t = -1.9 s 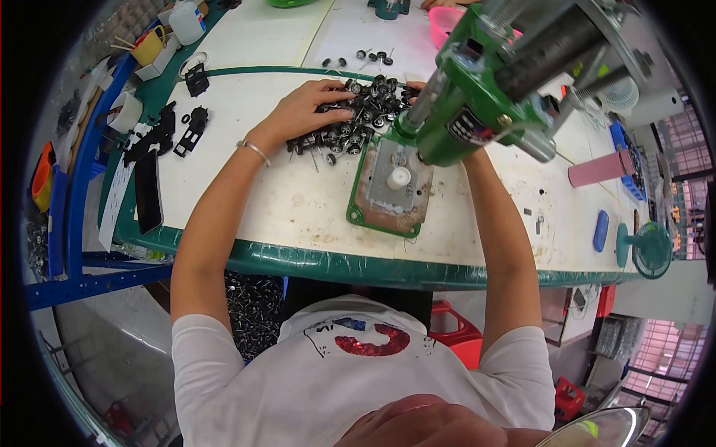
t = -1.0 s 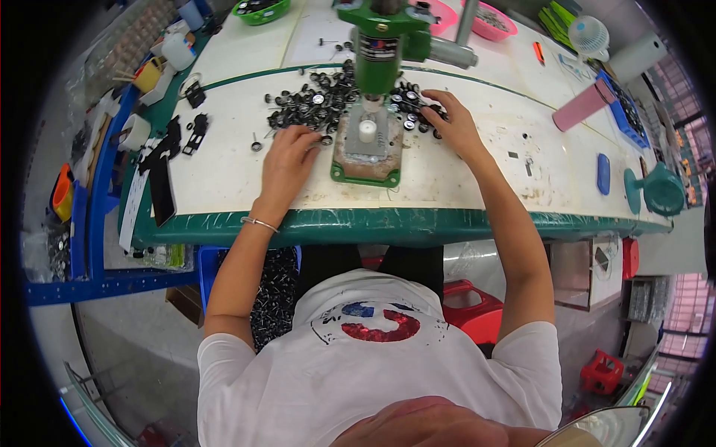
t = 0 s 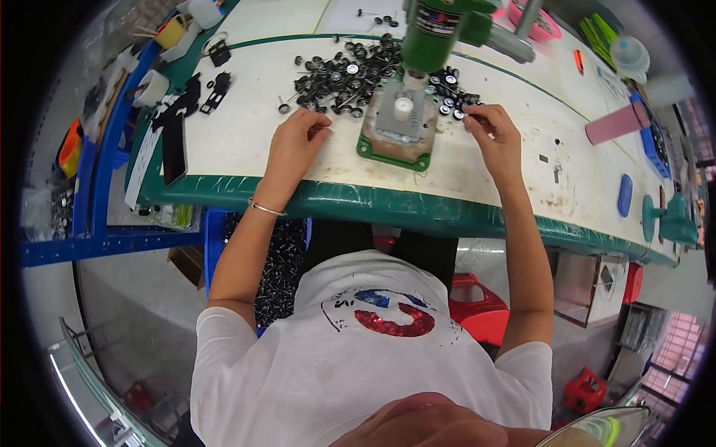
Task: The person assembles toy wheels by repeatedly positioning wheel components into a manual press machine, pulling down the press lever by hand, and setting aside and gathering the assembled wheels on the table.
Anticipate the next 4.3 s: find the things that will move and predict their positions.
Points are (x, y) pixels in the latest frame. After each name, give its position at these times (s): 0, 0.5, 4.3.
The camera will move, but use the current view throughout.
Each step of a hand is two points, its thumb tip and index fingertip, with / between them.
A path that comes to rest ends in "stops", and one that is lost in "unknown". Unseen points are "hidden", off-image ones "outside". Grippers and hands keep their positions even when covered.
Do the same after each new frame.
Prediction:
small black toy wheel: (465, 115) (405, 99) hidden
left hand: (325, 131)/(324, 126) (328, 125)/(316, 127) (341, 117)/(337, 107)
right hand: (469, 121)/(468, 111) (410, 97)/(410, 97) (508, 75)/(501, 73)

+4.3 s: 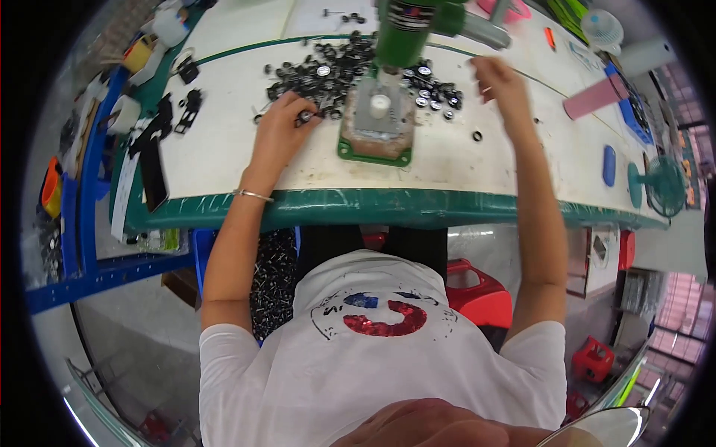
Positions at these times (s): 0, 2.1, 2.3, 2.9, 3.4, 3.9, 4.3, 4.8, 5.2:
metal press lever: (500, 10) hidden (519, 16) outside (500, 8) stops
bunch of assembled wheel axles: (303, 116) (350, 90) (348, 92) (359, 92) (241, 119) (241, 123) (324, 106) (351, 96) (366, 83)
black wheel with axle pin: (257, 118) (257, 118) (257, 118) (257, 118) (257, 118) (264, 112) (348, 97) (376, 88) hidden
small black toy wheel: hidden hidden hidden hidden hidden (438, 106) (424, 93) (379, 103) (379, 104)
left hand: (316, 121)/(312, 111) (387, 92)/(386, 85) (384, 94)/(381, 86) (389, 88)/(394, 75) (250, 118)/(250, 109) (263, 120)/(259, 117) (351, 109)/(353, 103) (378, 100)/(368, 92) (396, 93)/(389, 88)

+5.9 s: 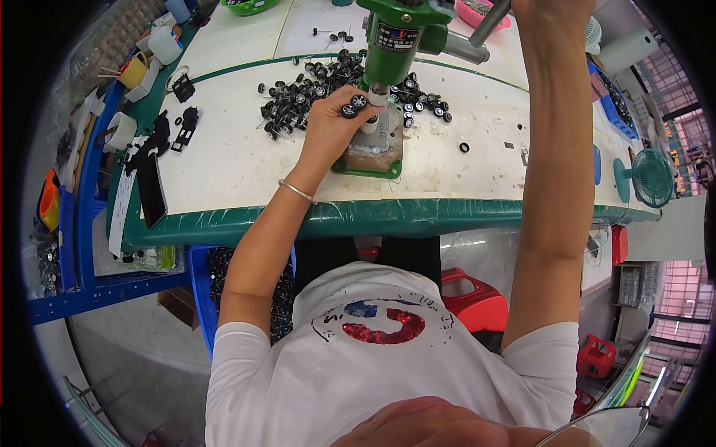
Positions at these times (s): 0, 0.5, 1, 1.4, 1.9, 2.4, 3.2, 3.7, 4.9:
metal press lever: (492, 20) (491, 21) (491, 21) outside stops
bunch of assembled wheel axles: (354, 106) (337, 111) (334, 99) (237, 132) (273, 140) (265, 129) (265, 144) (267, 120) (293, 127)
small black toy wheel: hidden hidden hidden hidden (413, 114) (368, 116) stops
left hand: (380, 110)/(374, 104) (362, 112)/(353, 104) (355, 98)/(354, 87) (266, 124)/(267, 122) (285, 142)/(281, 136) (284, 133)/(271, 141) (284, 148)/(274, 147) (285, 128)/(274, 141) (317, 129)/(312, 127)

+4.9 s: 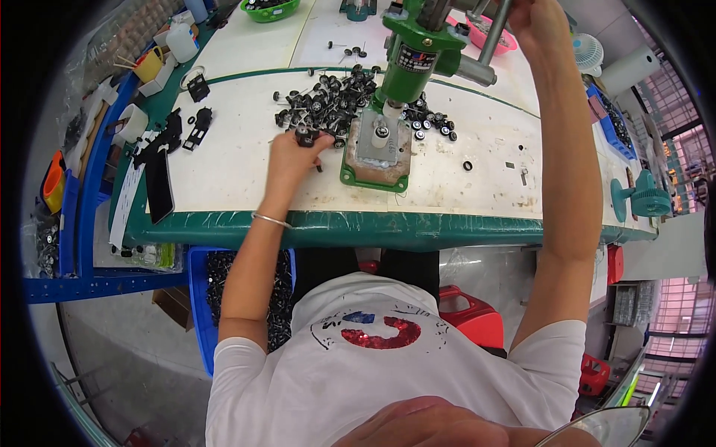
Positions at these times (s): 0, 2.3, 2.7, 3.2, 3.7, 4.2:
metal press lever: (494, 31) hidden (508, 65) (499, 53) (494, 48) hidden
bunch of assembled wheel axles: (305, 136) (356, 122) (359, 120) (364, 118) (276, 147) (295, 166)
black wheel with axle pin: hidden hidden hidden hidden (322, 183) (323, 163)
left hand: (328, 140)/(324, 138) (386, 128)/(381, 120) (387, 128)/(383, 119) (391, 122)/(388, 113) (307, 158)/(304, 153) (315, 171)/(314, 165)

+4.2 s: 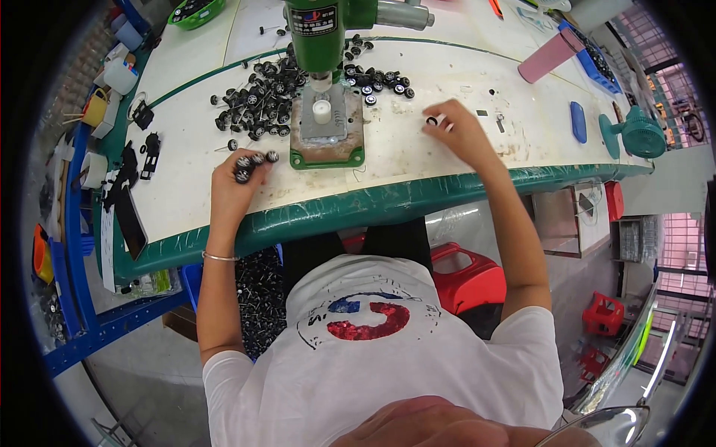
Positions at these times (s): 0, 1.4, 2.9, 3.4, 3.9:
bunch of assembled wheel axles: (246, 167) (297, 101) (302, 100) (297, 95) (201, 178)
black wheel with axle pin: (272, 156) (324, 91) hidden hidden hidden
left hand: (267, 166)/(265, 160) (325, 101)/(319, 94) (328, 99)/(323, 84) (319, 93)/(315, 81) (214, 174)/(218, 156)
right hand: (429, 123)/(429, 113) (363, 82)/(360, 64) unknown

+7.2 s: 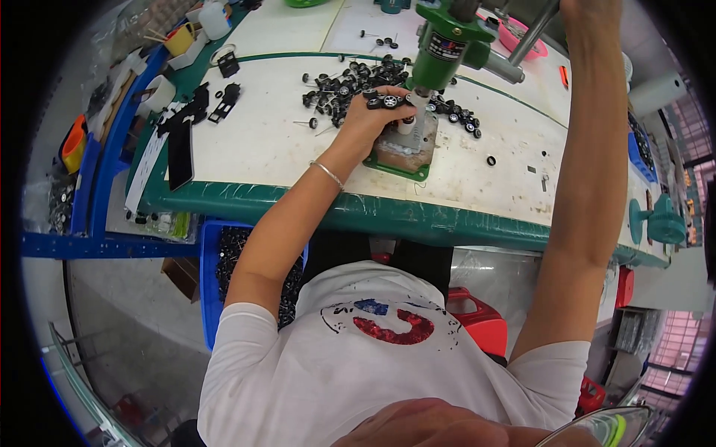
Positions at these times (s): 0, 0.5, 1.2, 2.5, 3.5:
bunch of assembled wheel axles: (385, 102) (223, 243) hidden hidden hidden
black wheel with axle pin: hidden hidden (306, 121) (412, 108) (409, 106)
small black toy wheel: hidden hidden (451, 116) (407, 120) (407, 120)
left hand: (412, 111)/(407, 99) (239, 263)/(241, 238) (304, 123)/(308, 116) (409, 116)/(406, 110) (412, 113)/(410, 108)

